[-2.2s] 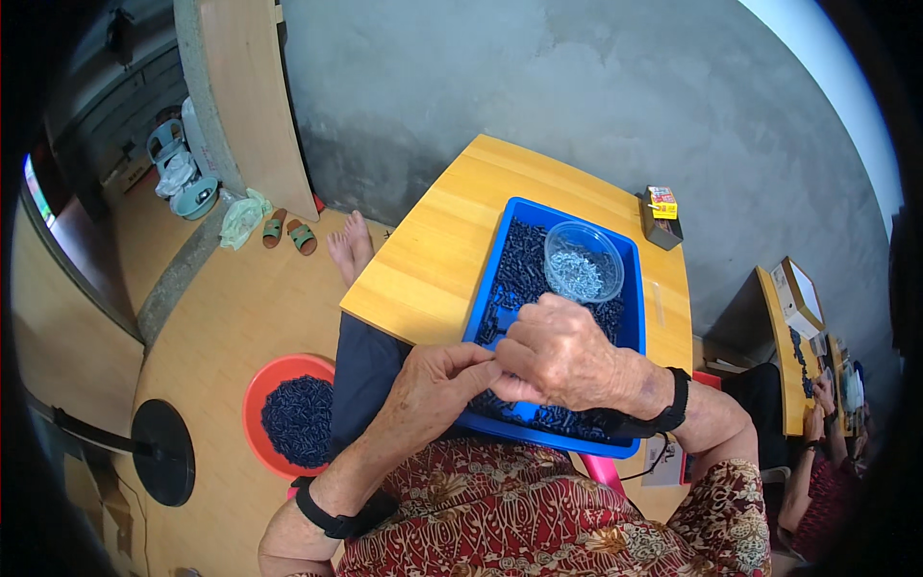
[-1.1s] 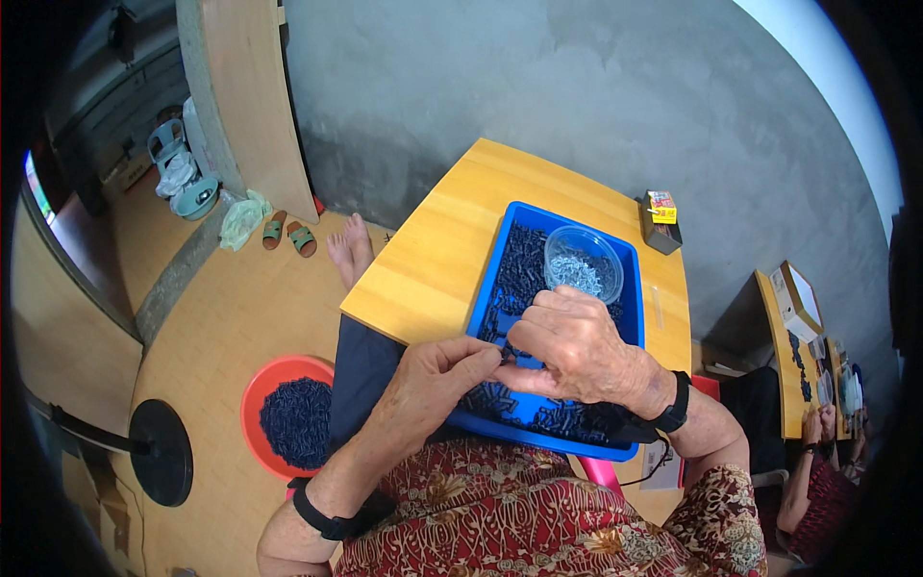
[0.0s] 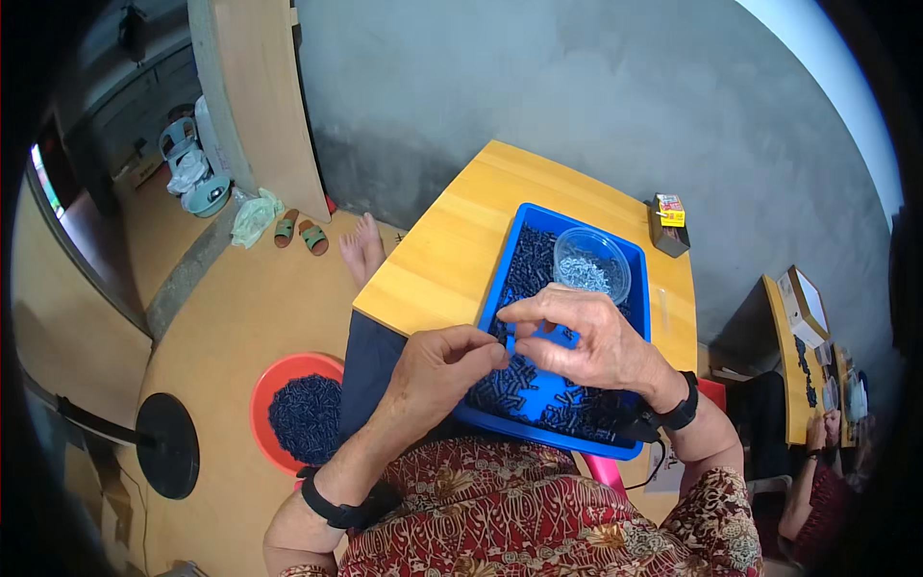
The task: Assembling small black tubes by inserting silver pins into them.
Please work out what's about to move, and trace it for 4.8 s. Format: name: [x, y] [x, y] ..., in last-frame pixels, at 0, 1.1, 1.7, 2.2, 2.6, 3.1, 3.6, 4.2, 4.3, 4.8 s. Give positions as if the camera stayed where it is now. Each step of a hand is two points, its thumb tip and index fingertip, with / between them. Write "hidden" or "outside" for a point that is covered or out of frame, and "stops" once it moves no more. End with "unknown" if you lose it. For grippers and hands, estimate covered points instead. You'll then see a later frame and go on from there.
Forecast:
small black tube: [503, 343] [328, 265] hidden hidden hidden hidden hidden hidden hidden hidden
left hand: [502, 352]/[504, 355] [317, 274]/[330, 274] [251, 372]/[254, 373] [348, 313]/[353, 311] [374, 316]/[372, 299] [401, 320]/[401, 288] [403, 317]/[402, 291] [399, 327]/[398, 301] [391, 325]/[388, 298] [393, 319]/[391, 295]
right hand: [525, 350]/[514, 324] [560, 332]/[556, 327] [584, 334]/[584, 328] [669, 329]/[670, 320] [641, 363]/[646, 345] [638, 370]/[645, 349] [636, 373]/[644, 350] [635, 380]/[645, 355] [635, 375]/[642, 351] [616, 393]/[634, 350]

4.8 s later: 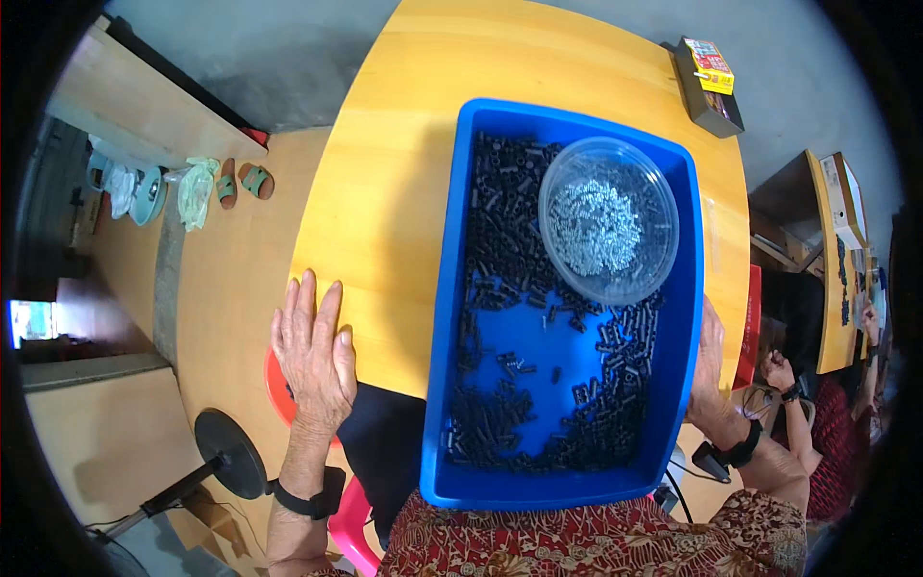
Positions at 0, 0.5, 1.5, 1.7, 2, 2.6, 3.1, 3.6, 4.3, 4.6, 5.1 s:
blue plastic tray: [565, 306] [565, 306] [580, 339] [582, 344] [583, 365] stops
left hand: [342, 329]/[330, 287] [345, 314]/[336, 273] [431, 419]/[418, 362] [432, 430]/[410, 367] [407, 426]/[386, 355] [441, 449]/[434, 405] [481, 444]/[481, 409] [474, 441]/[474, 413] [475, 440]/[478, 414] [479, 440]/[480, 415] [550, 444]/[547, 422]
right hand: [652, 351]/[677, 292] [661, 340]/[678, 290] [675, 359]/[693, 302] [676, 363]/[689, 312] [674, 374]/[674, 336] [641, 376]/[632, 340] [596, 398]/[588, 387] [663, 354]/[656, 341] [613, 357]/[606, 343] [601, 351]/[597, 338] [577, 446]/[583, 448]

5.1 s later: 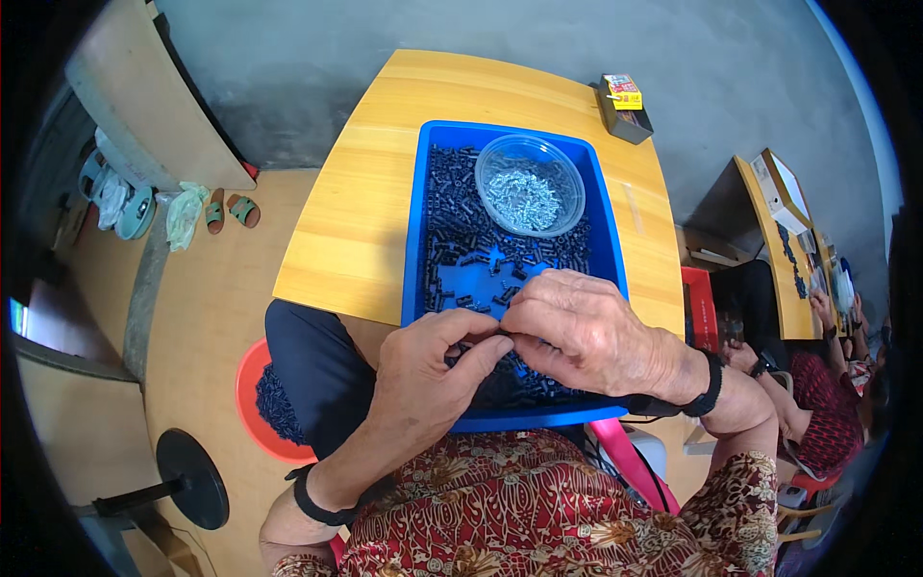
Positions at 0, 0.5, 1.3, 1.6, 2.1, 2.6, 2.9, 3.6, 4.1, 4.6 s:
small black tube: [505, 332] [510, 319] hidden hidden [524, 300] [491, 292] [471, 287] [444, 293] [450, 295] [484, 319]
left hand: [499, 344]/[494, 328] [497, 334]/[508, 319] [509, 309]/[517, 302] [510, 299]/[520, 293] [509, 296]/[521, 299] [515, 317]/[524, 310] [470, 299]/[477, 284] [439, 303]/[444, 290] [446, 306]/[451, 292] [479, 332]/[478, 318]
right hand: [522, 342]/[524, 330] [521, 336]/[527, 315] [525, 324]/[526, 303] [524, 322]/[524, 298] [528, 317]/[531, 291] [526, 329]/[530, 308] [583, 235]/[579, 211] [520, 294]/[504, 285] [521, 298]/[507, 287] [528, 306]/[512, 287]

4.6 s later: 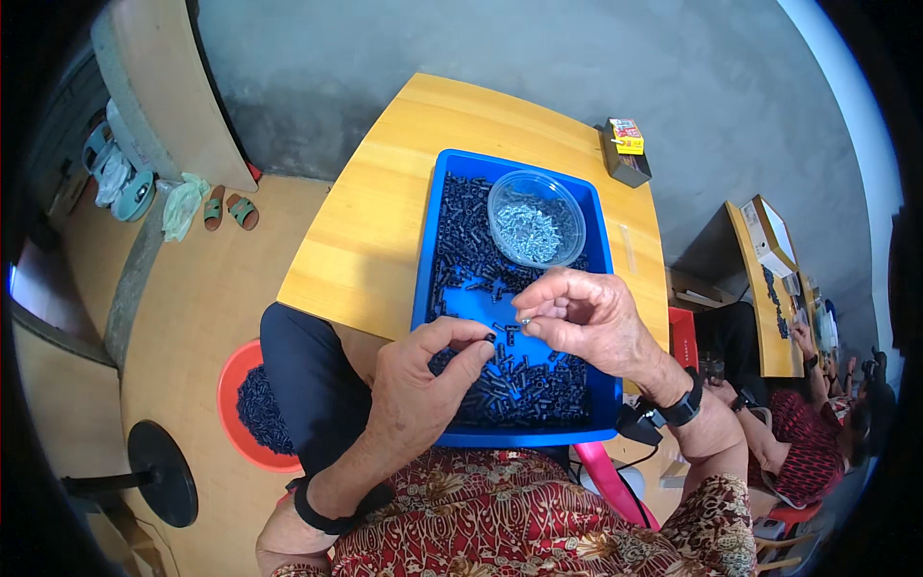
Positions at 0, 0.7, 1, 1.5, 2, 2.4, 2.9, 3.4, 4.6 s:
small black tube: [490, 338] [505, 348] [507, 350] [507, 349] [509, 354] [510, 358] hidden hidden [469, 319]
small silver pin: [525, 323] [515, 341] [511, 348] [508, 346] hidden hidden hidden hidden hidden
left hand: [485, 350]/[484, 337] [498, 361]/[498, 345] [499, 362]/[496, 344] [499, 361]/[497, 347] [502, 364]/[502, 353] [500, 362]/[503, 351] [504, 367]/[509, 358] [504, 343]/[514, 336] [468, 324]/[475, 319]
right hand: [533, 328]/[520, 309] [524, 344]/[518, 335] [518, 348]/[513, 343] [517, 361]/[522, 335] [513, 369]/[516, 353] [510, 374]/[518, 349] [513, 375]/[518, 356] [512, 359]/[521, 339] [515, 336]/[515, 315]

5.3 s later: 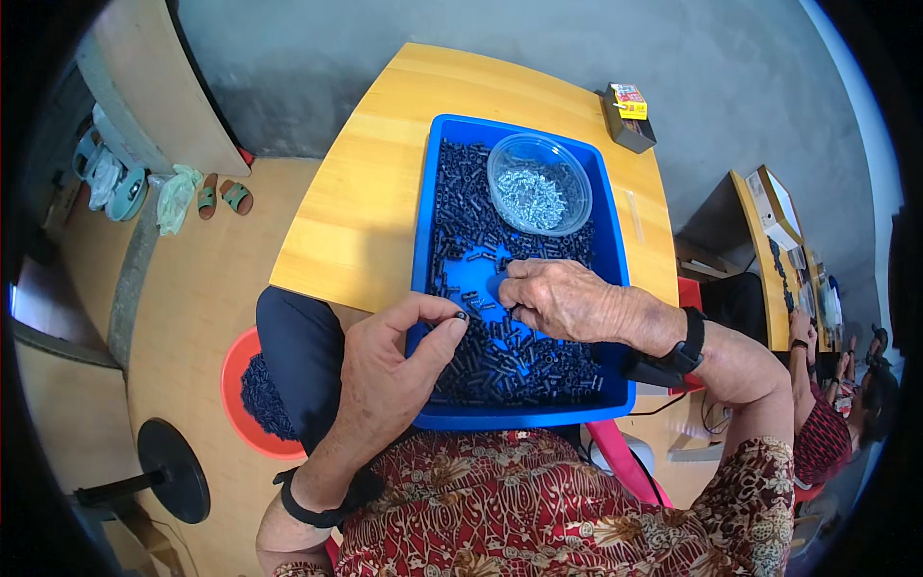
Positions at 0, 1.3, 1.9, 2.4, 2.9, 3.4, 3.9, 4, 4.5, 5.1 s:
small black tube: [461, 316] [455, 311] [454, 309] [483, 312] [499, 308] [493, 303] [497, 301] [500, 302] [511, 312] [512, 317]
left hand: [457, 325]/[454, 320] [452, 319]/[452, 310] [453, 319]/[451, 311] [479, 320]/[477, 310] [499, 320]/[497, 305] [496, 318]/[492, 305] [499, 317]/[493, 301] [499, 316]/[496, 300] [505, 323]/[507, 309] [507, 329]/[506, 315]
right hand: [522, 314]/[518, 303] [545, 312]/[544, 308] [534, 335]/[534, 327] [538, 320]/[539, 306] [517, 331]/[526, 321] [512, 333]/[517, 319] [521, 326]/[523, 314] [525, 320]/[526, 310] [542, 308]/[535, 298] [544, 322]/[545, 312]

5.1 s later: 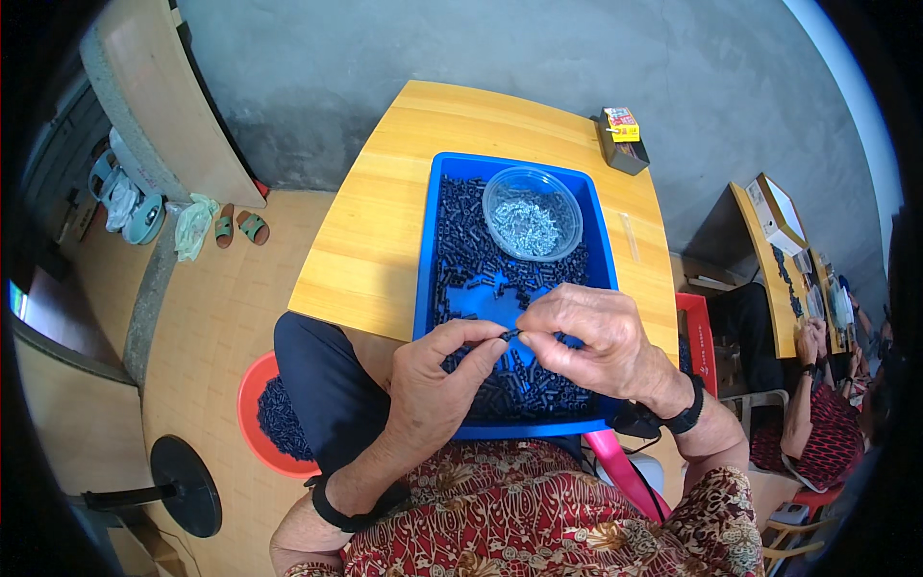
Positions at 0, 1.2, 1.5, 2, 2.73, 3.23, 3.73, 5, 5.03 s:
small black tube: [505, 336] [509, 334] [508, 335] [514, 343] [517, 340] [515, 342] [483, 328] hidden hidden
left hand: [500, 347]/[500, 334] [501, 339]/[508, 333] [503, 343]/[512, 337] [511, 349]/[516, 343] [509, 343]/[520, 344] [496, 333]/[513, 341] [482, 340]/[494, 336] [295, 365]/[301, 352] [321, 368]/[327, 353]
right hand: [532, 340]/[532, 330] [512, 352]/[520, 326] [515, 352]/[520, 324] [520, 358]/[529, 342] [517, 352]/[526, 331] [517, 353]/[526, 332] [508, 369]/[504, 334] [575, 325]/[578, 318] [573, 326]/[576, 320]

